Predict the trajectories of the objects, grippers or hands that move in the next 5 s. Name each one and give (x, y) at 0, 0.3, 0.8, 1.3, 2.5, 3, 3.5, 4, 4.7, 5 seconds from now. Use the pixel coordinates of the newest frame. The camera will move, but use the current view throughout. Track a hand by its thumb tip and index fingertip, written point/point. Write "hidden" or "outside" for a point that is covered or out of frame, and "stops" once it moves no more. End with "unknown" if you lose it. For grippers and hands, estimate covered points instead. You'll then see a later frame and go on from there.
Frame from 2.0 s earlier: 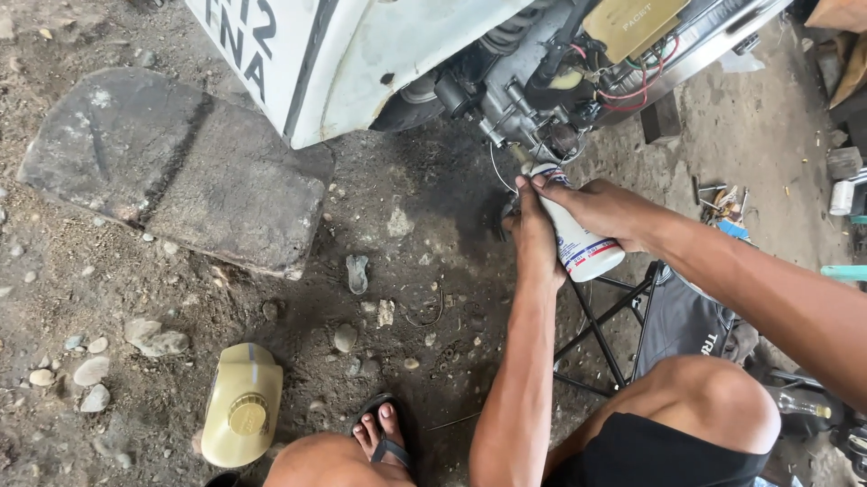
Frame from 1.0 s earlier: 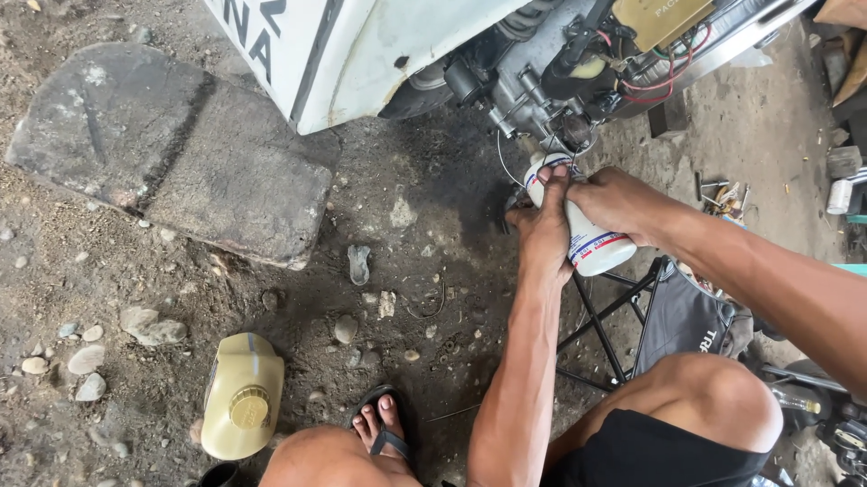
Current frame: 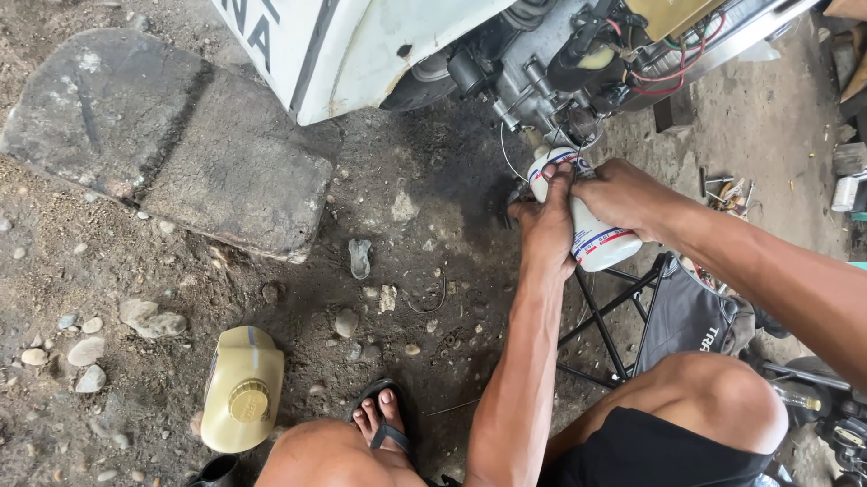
left hand: (577, 171)/(542, 199) (576, 169)/(542, 199) (581, 172)/(545, 199) (579, 177)/(542, 200) (509, 161)/(544, 182) (519, 152)/(534, 187) (536, 153)/(566, 188) (536, 159)/(566, 195) (535, 165)/(554, 188) (499, 169)/(578, 156)
right hand: (570, 193)/(577, 208) (572, 192)/(578, 205) (569, 186)/(579, 207) (574, 188)/(584, 206) (535, 183)/(551, 200) (535, 175)/(559, 211) (541, 176)/(566, 207) (551, 180)/(574, 201) (549, 187)/(580, 196) (551, 162)/(593, 175)

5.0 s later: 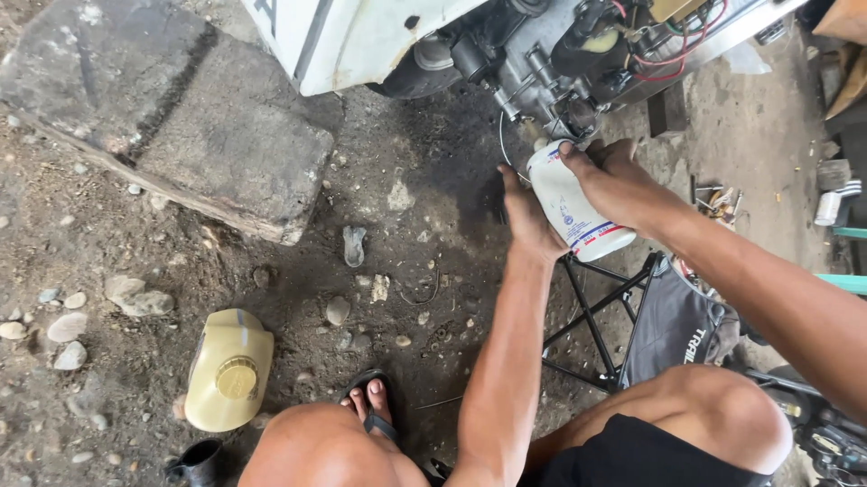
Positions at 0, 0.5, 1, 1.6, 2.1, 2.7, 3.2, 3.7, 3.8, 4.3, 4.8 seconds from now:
white plastic squeeze bottle with nozzle: (580, 200) (576, 203) (581, 198) (575, 201) (574, 200) (574, 199) (571, 203) (567, 203) (568, 206) (555, 202) (551, 199)
left hand: (500, 156)/(579, 146) (504, 130)/(553, 165) (501, 136)/(550, 164) (515, 139)/(554, 169) (507, 149)/(531, 176) (523, 148)/(548, 165) (522, 132)/(537, 160) (526, 135)/(524, 165) (529, 138)/(524, 167) (499, 147)/(503, 140) (518, 185)/(511, 187)
right hand: (554, 145)/(594, 163) (546, 209)/(603, 182) (562, 201)/(601, 187) (566, 198)/(593, 194) (572, 195)/(586, 204) (576, 192)/(593, 208) (539, 167)/(544, 190) (534, 172)/(553, 193) (534, 173)/(555, 188) (564, 159)/(545, 178) (544, 196)/(524, 193)

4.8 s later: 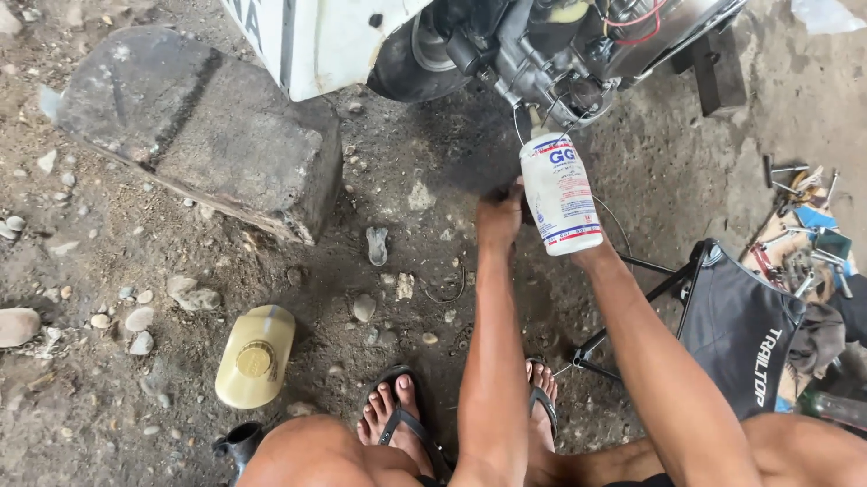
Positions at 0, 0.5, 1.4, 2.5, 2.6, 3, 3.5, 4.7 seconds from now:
white plastic squeeze bottle with nozzle: (559, 192) (564, 199) (535, 212) (418, 206) (438, 193) (414, 187) (407, 195) (394, 177)
left hand: (525, 182)/(522, 184) (533, 136)/(550, 164) (540, 168)/(514, 179) (469, 176)/(390, 170) (475, 171)/(397, 162) (451, 170)/(387, 168) (439, 178)/(385, 180) (424, 171)/(368, 163)
right hand: (550, 190)/(532, 189) (571, 165)/(565, 147) (532, 131)/(543, 130) (520, 116)/(524, 116) (522, 115)/(526, 115) (521, 110)/(522, 114) (525, 111)/(524, 116) (523, 112)/(518, 123)

